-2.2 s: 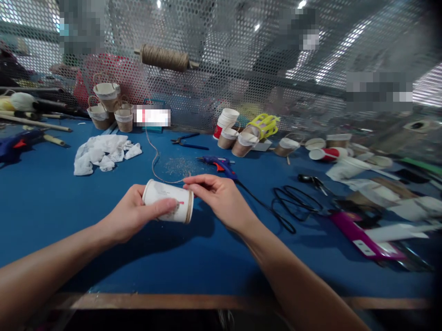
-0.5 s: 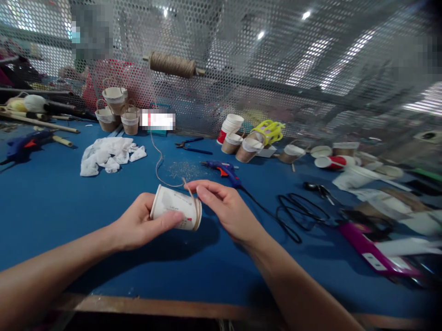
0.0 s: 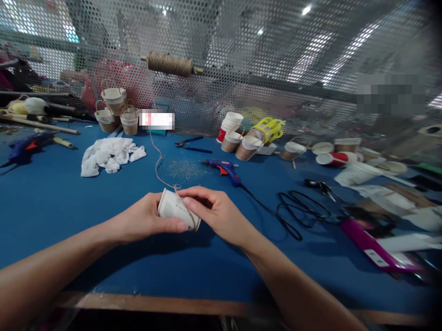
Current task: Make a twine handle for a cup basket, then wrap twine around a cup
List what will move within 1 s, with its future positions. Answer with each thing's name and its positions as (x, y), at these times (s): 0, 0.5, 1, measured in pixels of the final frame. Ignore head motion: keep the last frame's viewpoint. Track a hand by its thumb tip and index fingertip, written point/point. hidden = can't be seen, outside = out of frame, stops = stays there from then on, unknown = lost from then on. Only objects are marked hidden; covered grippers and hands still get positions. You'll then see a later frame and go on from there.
white paper cup: (178, 211) (174, 210) (168, 198)
blue hot glue gun: (225, 169) (225, 169) (219, 159)
left hand: (189, 223)/(190, 218) (185, 205)/(186, 215) (177, 194)/(177, 202)
right hand: (185, 200)/(175, 197) (206, 177)/(204, 173) (224, 173)/(224, 168)

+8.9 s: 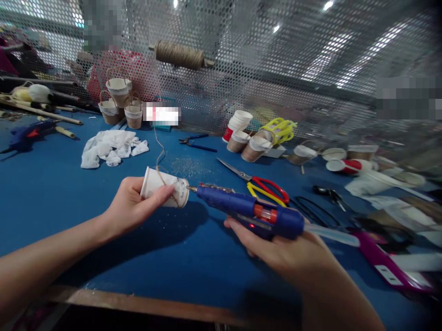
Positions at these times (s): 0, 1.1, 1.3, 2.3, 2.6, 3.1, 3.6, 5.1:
white paper cup: (165, 188) (167, 189) (173, 198) (178, 218) (178, 218) (178, 216) (176, 215) (166, 189)
jute twine strand: (161, 156) (158, 156) (155, 158) (209, 160) (202, 163) (195, 165) (190, 168) (170, 163)
left hand: (173, 190)/(171, 203) (173, 191)/(170, 202) (177, 207)/(166, 223) (190, 209)/(189, 218) (190, 211)/(190, 218) (187, 217)/(189, 223) (184, 222)/(180, 232) (170, 174)/(179, 179)

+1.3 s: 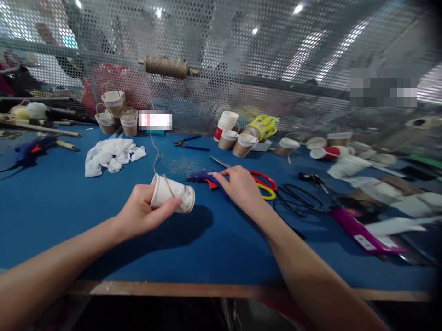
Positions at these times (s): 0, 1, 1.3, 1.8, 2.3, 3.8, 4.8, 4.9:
white paper cup: (173, 194) (180, 210) (180, 210) (180, 208) (178, 207) (167, 187) (169, 190) (171, 190)
jute twine strand: (155, 161) (201, 158) (195, 161) (190, 164) (186, 167) (168, 165) stops
left hand: (178, 201)/(169, 216) (189, 202)/(189, 209) (189, 203)/(190, 209) (187, 208)/(189, 214) (185, 213)/(182, 221) (169, 173)/(177, 178) (176, 183)/(180, 180) (178, 184)/(182, 180)
right hand: (212, 173)/(215, 182) (210, 160)/(207, 163) (206, 162)/(204, 165) (200, 169)/(200, 173) (195, 176)/(194, 180) (195, 177)/(197, 180) (190, 192)/(187, 195) (191, 191)/(188, 195)

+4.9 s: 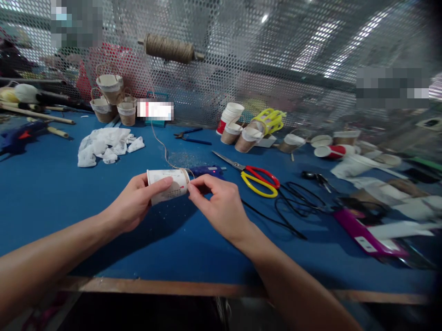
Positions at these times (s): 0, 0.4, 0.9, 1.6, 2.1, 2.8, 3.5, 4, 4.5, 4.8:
white paper cup: (168, 184) (169, 187) (169, 189) (163, 186) (170, 180) (172, 184) (170, 187) (172, 191) (176, 203) (172, 200)
jute twine strand: (167, 159) (168, 162) (169, 164) (168, 160) (168, 158) (171, 161) (170, 162) (171, 163) (170, 165) (174, 166)
left hand: (176, 178)/(181, 174) (177, 183)/(181, 179) (178, 183)/(182, 181) (165, 160)/(176, 174) (180, 189)/(184, 188) (182, 197)/(183, 203) (180, 188)/(182, 187) (183, 197)/(186, 194) (188, 200)/(183, 210) (184, 192)/(182, 201)
right hand: (190, 186)/(187, 189) (190, 186)/(187, 188) (190, 192)/(188, 192) (188, 193)/(186, 195) (192, 184)/(191, 183) (192, 191)/(191, 191) (190, 194)/(190, 194) (195, 179)/(187, 179) (192, 184)/(173, 190) (206, 166)/(194, 170)

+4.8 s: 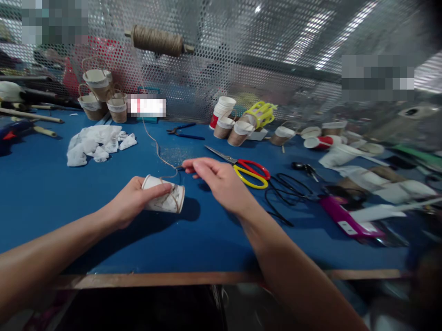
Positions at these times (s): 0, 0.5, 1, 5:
white paper cup: (164, 195) (161, 192) (157, 183) (157, 181)
jute twine strand: (164, 162) (164, 160) (162, 159) (157, 154)
blue hot glue gun: (200, 166) (203, 168) (228, 160) hidden
left hand: (175, 187)/(173, 195) (172, 183)/(170, 193) (166, 174)/(164, 185) (165, 170)/(164, 180)
right hand: (196, 160)/(185, 164) (209, 176)/(216, 176) (216, 176)/(217, 176) unknown

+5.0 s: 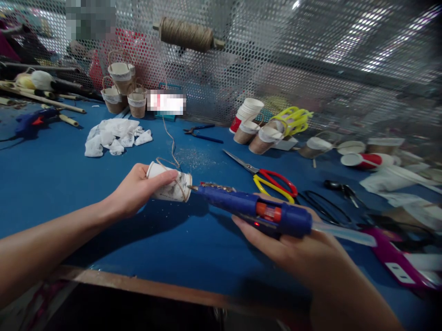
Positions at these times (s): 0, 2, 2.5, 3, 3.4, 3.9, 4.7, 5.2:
white paper cup: (170, 183) (171, 183) (164, 174) (155, 162) (142, 147) (152, 156) (177, 184) (174, 193)
jute twine strand: (173, 154) (175, 149) (174, 143) (170, 130) (173, 130) (169, 124) (148, 141) (159, 143)
blue hot glue gun: hidden (265, 199) (270, 158) (267, 161) (242, 186) (236, 155) (249, 153) (249, 153)
red and yellow scissors: (264, 177) (264, 177) (264, 177) (264, 176) (240, 208) (253, 226) stops
left hand: (180, 173)/(178, 183) (180, 186)/(174, 202) (172, 166)/(174, 175) (163, 151)/(164, 159) (151, 134)/(151, 142) (162, 145)/(162, 154) (191, 195)/(179, 208) (187, 190)/(178, 207)

